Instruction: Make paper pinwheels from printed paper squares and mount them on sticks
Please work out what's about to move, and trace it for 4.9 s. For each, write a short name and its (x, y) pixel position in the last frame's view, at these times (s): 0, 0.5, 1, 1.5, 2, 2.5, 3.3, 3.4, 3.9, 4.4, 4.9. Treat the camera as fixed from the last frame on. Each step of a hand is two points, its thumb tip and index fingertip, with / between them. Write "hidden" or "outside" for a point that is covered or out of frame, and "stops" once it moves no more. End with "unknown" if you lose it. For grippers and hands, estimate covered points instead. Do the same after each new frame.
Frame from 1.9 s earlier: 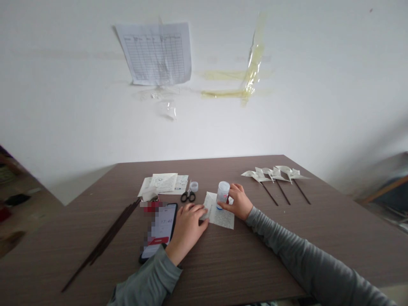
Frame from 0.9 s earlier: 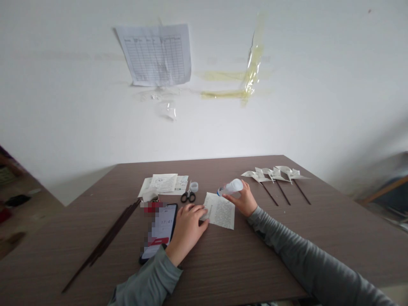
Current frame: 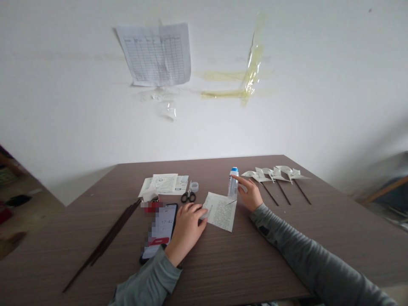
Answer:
glue bottle with blue tip: (233, 183) (233, 184) (232, 184) (231, 183) (215, 179) (203, 179) stops
left hand: (201, 218)/(208, 211) (199, 217)/(205, 211) (201, 217)/(205, 212) (199, 218)/(203, 211) (190, 217)/(196, 211) (189, 217)/(195, 210) (194, 216)/(199, 210) (196, 217)/(201, 211) (202, 219)/(205, 212) stops
right hand: (236, 188)/(229, 177) (234, 187)/(231, 188) (229, 188)/(236, 181) (229, 188)/(232, 183) (214, 185)/(215, 178) (203, 185)/(202, 178) (216, 190)/(214, 184) (218, 192)/(216, 186) (223, 220)/(220, 216) (216, 235)/(217, 220) (216, 231)/(218, 220)

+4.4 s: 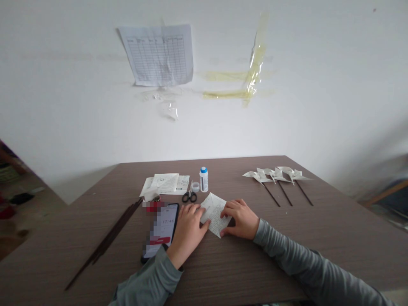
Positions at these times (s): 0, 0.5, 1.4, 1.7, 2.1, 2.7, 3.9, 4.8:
left hand: (204, 219)/(207, 213) (204, 220)/(207, 214) (204, 219)/(207, 213) (204, 219)/(206, 213) (203, 218)/(206, 213) (204, 220)/(209, 210) (204, 220)/(215, 215) (204, 220)/(214, 212)
right hand: (217, 236)/(218, 221) (218, 232)/(219, 221) (219, 233)/(218, 220) (224, 219)/(218, 218) (224, 214)/(219, 220) (223, 214)/(220, 214) (222, 213)/(220, 216) (220, 217)/(217, 216)

